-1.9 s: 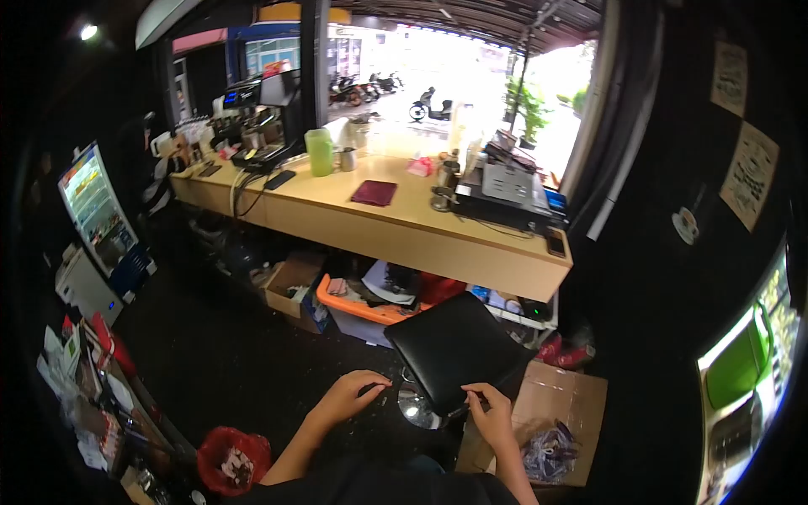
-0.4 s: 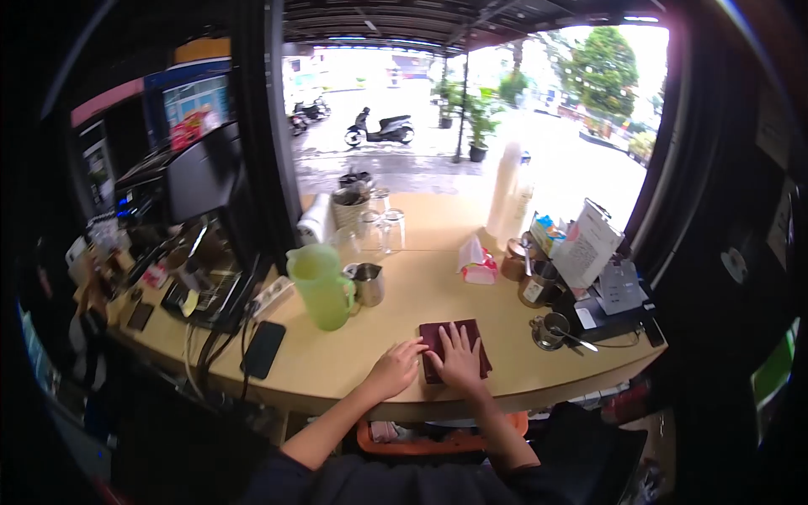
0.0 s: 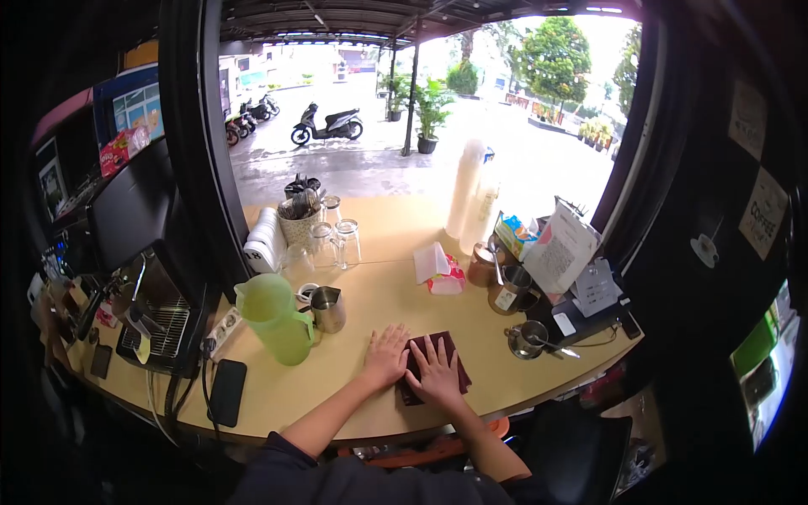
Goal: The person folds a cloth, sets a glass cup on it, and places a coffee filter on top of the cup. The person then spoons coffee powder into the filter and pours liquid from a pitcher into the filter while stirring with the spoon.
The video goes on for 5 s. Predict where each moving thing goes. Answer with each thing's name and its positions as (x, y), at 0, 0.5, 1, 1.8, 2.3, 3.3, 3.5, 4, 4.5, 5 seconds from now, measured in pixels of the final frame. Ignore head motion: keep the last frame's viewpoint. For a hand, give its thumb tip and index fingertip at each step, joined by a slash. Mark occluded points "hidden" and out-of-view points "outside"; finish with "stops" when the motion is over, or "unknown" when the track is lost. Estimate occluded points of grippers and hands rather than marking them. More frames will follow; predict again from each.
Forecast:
maroon folded cloth: (433, 367) (423, 346) (425, 348) (421, 356) stops
clear glass mug: (347, 242) (347, 242) (347, 242) (347, 242) (344, 239) (424, 314) (425, 320) (426, 320) (441, 320) (428, 333)
left hand: (407, 354)/(406, 331) (359, 307)/(378, 297) (350, 308)/(379, 297) (375, 319)/(379, 315) (365, 313)/(370, 310) (373, 316)/(379, 313) (381, 320)/(388, 317) (390, 320)/(393, 313) (402, 323)/(403, 306) (431, 362)/(432, 320)
right hand: (407, 373)/(416, 343) (403, 346)/(410, 323) (384, 341)/(384, 335) (403, 285)/(399, 286) (346, 247)/(337, 218) (418, 322)/(417, 288) (419, 328)/(421, 293) (415, 327)/(423, 295) (462, 321)/(472, 314) (448, 340)/(443, 339)

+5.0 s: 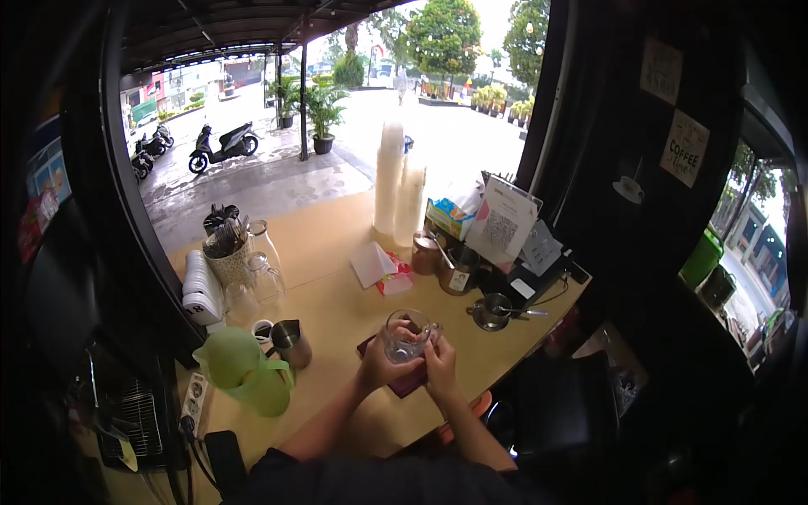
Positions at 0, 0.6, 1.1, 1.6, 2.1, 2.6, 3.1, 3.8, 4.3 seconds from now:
clear glass mug: (405, 337) (405, 340) (404, 342) (404, 345) (404, 345) (402, 347) (397, 352) (404, 354) (403, 355)
steel drip coffee filter: (492, 311) (492, 311) (489, 309) (487, 312) (460, 292) (413, 322) (400, 327) stops
long steel stirring spoon: (521, 312) (521, 312) (528, 309) (532, 314) (522, 282) (471, 301) (461, 311) (438, 306) (443, 314)
left hand: (421, 364)/(407, 324) (417, 367)/(410, 329) (382, 325)/(391, 319) (392, 341)/(391, 331) (385, 330)/(385, 328) (397, 359)/(389, 320) (406, 372)/(401, 341) (406, 372)/(402, 333) (405, 356)/(390, 308)
right hand: (426, 337)/(420, 338) (427, 338)/(424, 338) (480, 313)/(490, 291) (481, 320)/(484, 290) (448, 291)/(447, 256) (398, 324)/(389, 290) (386, 335)/(374, 303) (441, 307)/(452, 272) (445, 317)/(443, 303)

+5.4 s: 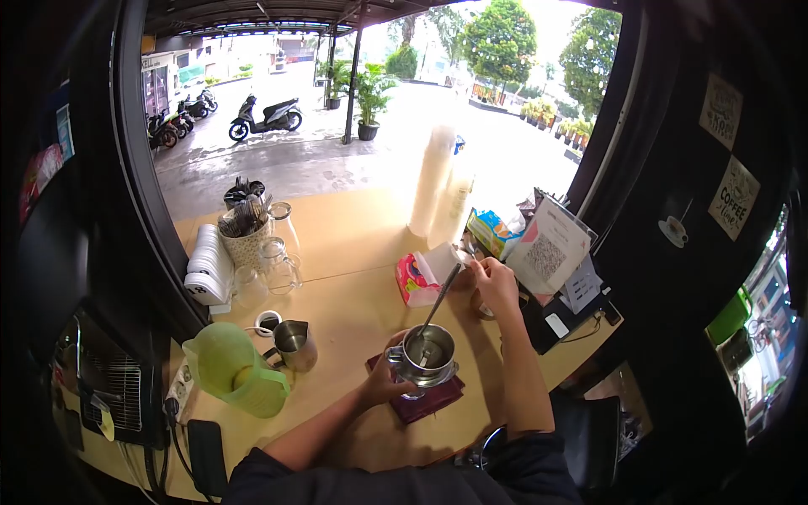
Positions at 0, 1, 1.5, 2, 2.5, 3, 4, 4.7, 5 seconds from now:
steel tablespoon: (473, 256) (464, 330) (462, 357) (471, 384) stops
clear coffee powder jar: (465, 271) (465, 271) (465, 271) (465, 271) (465, 264) (462, 279) (466, 316) stops
round wooden jar lid: (467, 256) (467, 256) (467, 256) (467, 256) (466, 251) (463, 263) (471, 304) (498, 366) (495, 373)
left hand: (419, 388)/(410, 333) (426, 398)/(425, 354) (412, 380)/(420, 356) (402, 352)/(409, 346) (399, 345)/(405, 347) (400, 345)/(406, 348) (401, 353)/(407, 350) stops
right hand: (467, 266)/(472, 269) (472, 354)/(479, 353) (469, 382)/(477, 378) (482, 307)/(484, 309) (461, 261)/(459, 244) (453, 288)/(448, 259) (464, 337)/(464, 289) (481, 375)/(511, 348) (479, 381)/(504, 361)

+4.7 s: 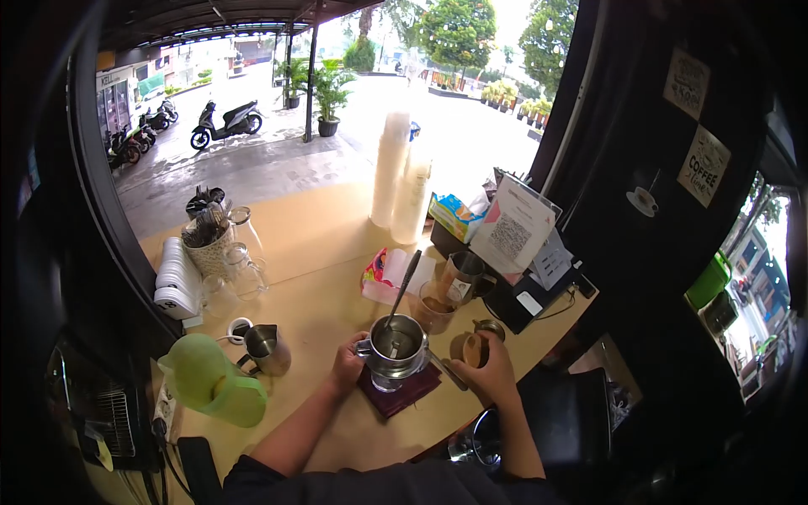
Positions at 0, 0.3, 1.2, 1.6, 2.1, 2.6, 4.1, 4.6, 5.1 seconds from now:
steel tablespoon: (448, 371) (448, 371) (445, 373) (445, 376) (449, 357) (482, 304) (446, 295) (458, 289) (460, 290)
right hand: (455, 361)/(483, 331) (455, 367)/(478, 344) (453, 386)/(462, 383) (453, 389)/(463, 387) (468, 378)/(476, 376) (511, 295)/(514, 293) (468, 272)/(471, 276) (484, 271)/(482, 274) (498, 271)/(491, 273)

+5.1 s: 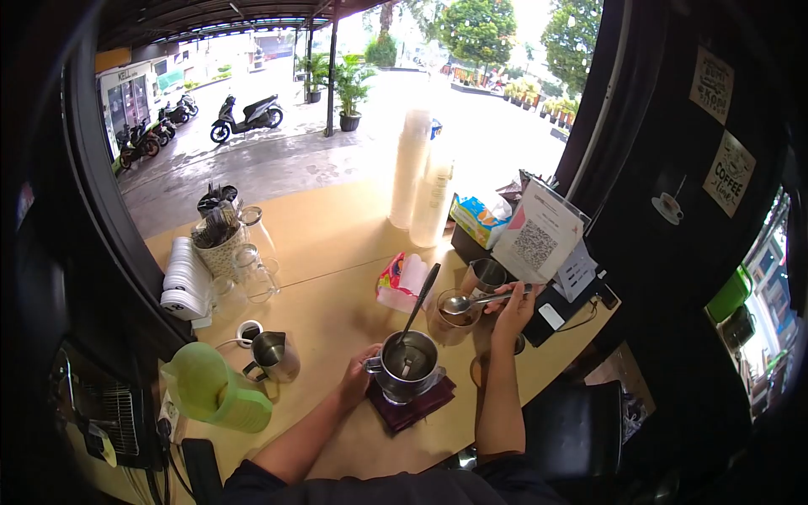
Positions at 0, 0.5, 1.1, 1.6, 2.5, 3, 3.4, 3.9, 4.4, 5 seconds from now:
steel tablespoon: (480, 302) (494, 303) (454, 351) (476, 345) (469, 312) (473, 308) (478, 306) (486, 304) (472, 330) (454, 356)
left hand: (380, 353)/(394, 346) (388, 406)/(403, 354) (411, 409)/(407, 354) stops
right hand: (520, 283)/(513, 284) (554, 287)/(541, 290) (493, 357)/(497, 346) (536, 355)/(531, 343) (493, 286)/(495, 293) (501, 287)/(500, 293) (509, 289)/(503, 294) (536, 294)/(522, 298) (545, 301)/(526, 305) (500, 338)/(480, 336)

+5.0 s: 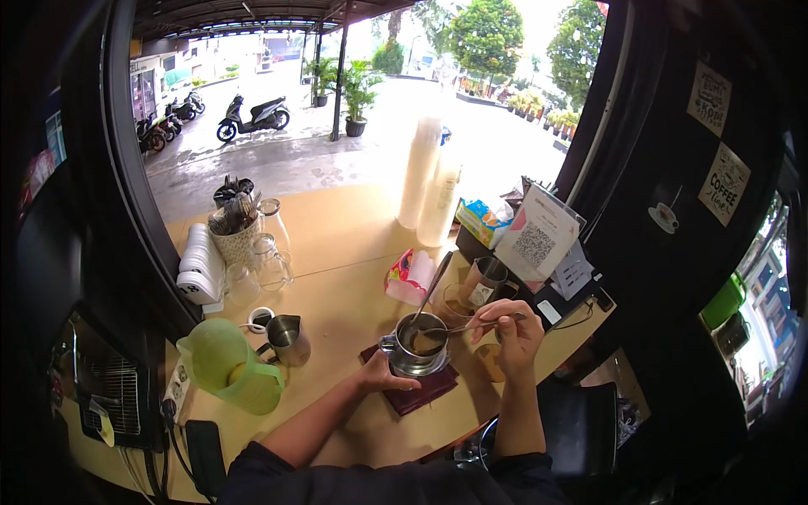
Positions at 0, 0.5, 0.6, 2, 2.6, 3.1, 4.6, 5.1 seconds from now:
steel tablespoon: (465, 328) (493, 297) (481, 299) (478, 301) (476, 305) (479, 301) (503, 309) (472, 313)
right hand: (505, 312)/(488, 311) (535, 281)/(523, 286) (517, 281)/(510, 288) (508, 288)/(503, 294) (495, 288)/(495, 293) (509, 287)/(503, 295) (556, 316)/(539, 316) (491, 307)/(493, 305)

